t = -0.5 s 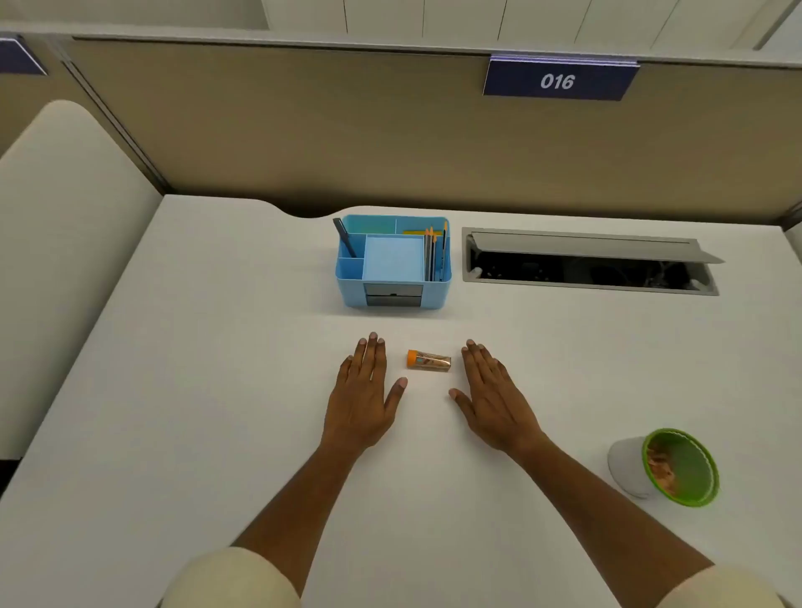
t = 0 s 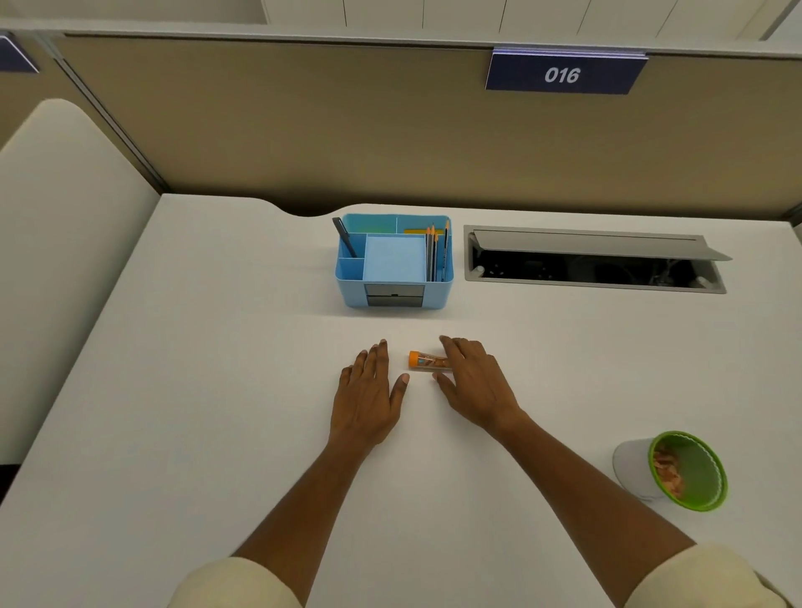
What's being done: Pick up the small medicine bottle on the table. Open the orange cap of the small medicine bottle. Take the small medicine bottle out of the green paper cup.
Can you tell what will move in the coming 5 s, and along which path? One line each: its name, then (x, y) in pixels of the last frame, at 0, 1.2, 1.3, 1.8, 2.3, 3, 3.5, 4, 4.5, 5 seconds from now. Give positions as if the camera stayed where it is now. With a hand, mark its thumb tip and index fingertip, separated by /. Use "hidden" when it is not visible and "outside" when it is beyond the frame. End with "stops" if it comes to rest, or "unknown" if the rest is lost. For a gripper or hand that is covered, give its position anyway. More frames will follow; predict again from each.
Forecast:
small clear medicine bottle: (434, 362) (594, 381) (634, 406) (733, 508) (723, 519) (734, 523) (763, 496) (735, 493) (735, 489) (762, 497)
orange bottle cap: (414, 360) (556, 359) (591, 379) (709, 471) (700, 475) (713, 483) (688, 485) (670, 502) (653, 493) (653, 482)
left hand: (402, 374)/(380, 341) (563, 369)/(562, 360) (598, 391)/(601, 378) (730, 481)/(713, 466) (716, 481)/(715, 469) (729, 488)/(731, 490) (681, 488)/(696, 480) (666, 512)/(662, 491) (650, 505)/(640, 482) (650, 492)/(639, 469)
right hand: (436, 374)/(442, 339) (596, 406)/(601, 373) (625, 428)/(633, 388) (701, 497)/(695, 465) (690, 497)/(684, 456) (705, 494)/(702, 446) (743, 497)/(746, 471) (733, 495)/(733, 477) (733, 497)/(732, 459) (764, 517)/(760, 483)

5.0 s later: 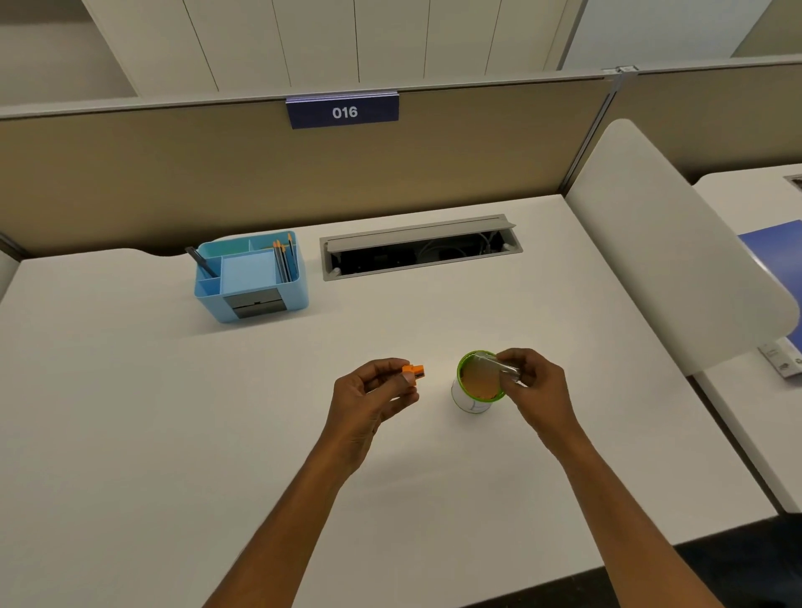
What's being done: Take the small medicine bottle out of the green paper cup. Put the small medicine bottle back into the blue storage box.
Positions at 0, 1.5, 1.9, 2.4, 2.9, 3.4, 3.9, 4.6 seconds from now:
small clear medicine bottle: (495, 367) (315, 375) (311, 376) (310, 358) (286, 331) (256, 265) (249, 269) (247, 275)
orange bottle cap: (412, 371) (282, 376) (283, 374) (280, 352) (257, 328) (235, 267) (232, 273) (232, 277)
left hand: (408, 377)/(408, 367) (274, 379)/(286, 359) (277, 375)/(288, 354) (273, 357)/(279, 336) (259, 332)/(256, 317) (226, 329)/(209, 317) (239, 346)/(229, 340) (250, 352)/(235, 346)
right hand: (499, 380)/(498, 360) (318, 383)/(312, 356) (317, 366)/(307, 376) (302, 359)/(301, 352) (293, 337)/(290, 318) (267, 270)/(266, 254) (258, 275)/(258, 260) (256, 279)/(261, 259)

